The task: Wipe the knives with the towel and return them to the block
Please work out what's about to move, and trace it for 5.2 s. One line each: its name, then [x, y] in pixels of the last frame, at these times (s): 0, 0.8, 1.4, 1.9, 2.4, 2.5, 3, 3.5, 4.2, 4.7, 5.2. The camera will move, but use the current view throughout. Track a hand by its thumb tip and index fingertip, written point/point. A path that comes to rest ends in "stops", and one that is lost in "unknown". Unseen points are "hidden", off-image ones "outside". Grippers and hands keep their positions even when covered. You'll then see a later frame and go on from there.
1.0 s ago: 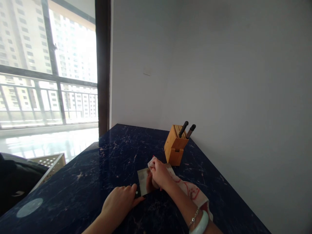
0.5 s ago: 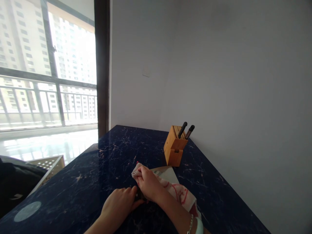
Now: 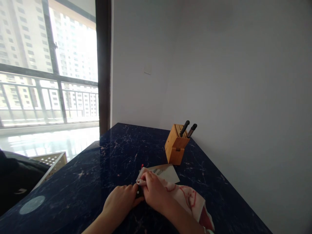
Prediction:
white towel with red pattern: [187, 198] [188, 198] [203, 191] [187, 191] [183, 186] [180, 188] [204, 190] [205, 192] [197, 190] [184, 189] [216, 194]
right hand: [146, 182]/[143, 181] [151, 194]/[145, 191] [166, 178]/[163, 174] [151, 179]/[147, 174] [148, 172]/[144, 167] [145, 174]/[141, 169] [168, 167]/[165, 163] [170, 181]/[166, 177] [165, 188]/[162, 183] [156, 200]/[152, 194] [182, 186]/[179, 182]

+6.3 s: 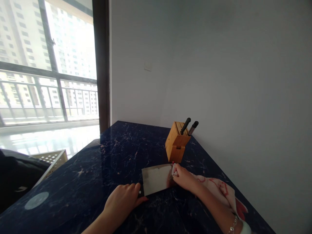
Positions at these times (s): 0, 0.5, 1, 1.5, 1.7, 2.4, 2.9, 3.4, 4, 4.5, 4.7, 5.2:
white towel with red pattern: [214, 189] [187, 183] [209, 188] [219, 194] [206, 193] [190, 202] [191, 202] [184, 196] [179, 191] [212, 195] [208, 198] [192, 203]
right hand: [177, 176]/[174, 173] [151, 175]/[149, 171] [172, 166]/[170, 165] [185, 188]/[180, 185] [175, 196]/[169, 192] [151, 192]/[147, 193] [150, 188]/[147, 188] [146, 173]/[143, 172] [142, 174]/[140, 172] [174, 170]/[171, 168] [169, 181]/[168, 180] [152, 187]/[150, 188]

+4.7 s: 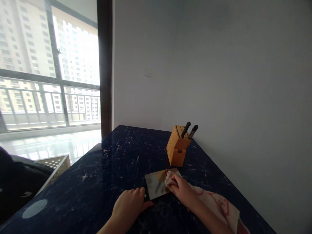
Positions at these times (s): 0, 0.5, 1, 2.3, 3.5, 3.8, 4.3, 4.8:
steel cleaver with black handle: [158, 184] [161, 180] [161, 181] [136, 158] [116, 171] [115, 173] [120, 177] [125, 181]
white towel with red pattern: [209, 200] [193, 205] [195, 206] [210, 199] [215, 200] [193, 177] [192, 174] [194, 173]
left hand: [152, 200]/[142, 197] [150, 201]/[143, 198] [150, 201]/[143, 197] [140, 174]/[145, 189] [134, 168]/[132, 188] [133, 168]/[133, 183] unknown
right hand: [170, 184]/[169, 183] [154, 190]/[152, 191] [155, 191]/[153, 191] [151, 197]/[149, 191] [189, 188]/[180, 182] [182, 179]/[176, 177] [175, 183]/[170, 179] [175, 175]/[175, 170]

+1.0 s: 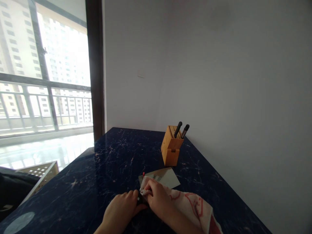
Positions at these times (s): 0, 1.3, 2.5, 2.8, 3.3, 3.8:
steel cleaver with black handle: [155, 181] [128, 161] [108, 175] [107, 177] [112, 181] [117, 184]
white towel with red pattern: [187, 204] [201, 196] [206, 196] [186, 176] [185, 172] [186, 171]
left hand: [144, 203]/[137, 200] [133, 177]/[138, 191] [127, 171]/[125, 191] [126, 171]/[126, 186] unknown
right hand: [149, 193]/[146, 193] [144, 199]/[142, 193] [182, 186]/[174, 181] [176, 178]/[169, 177] [169, 183]/[164, 179] [168, 174]/[168, 170]

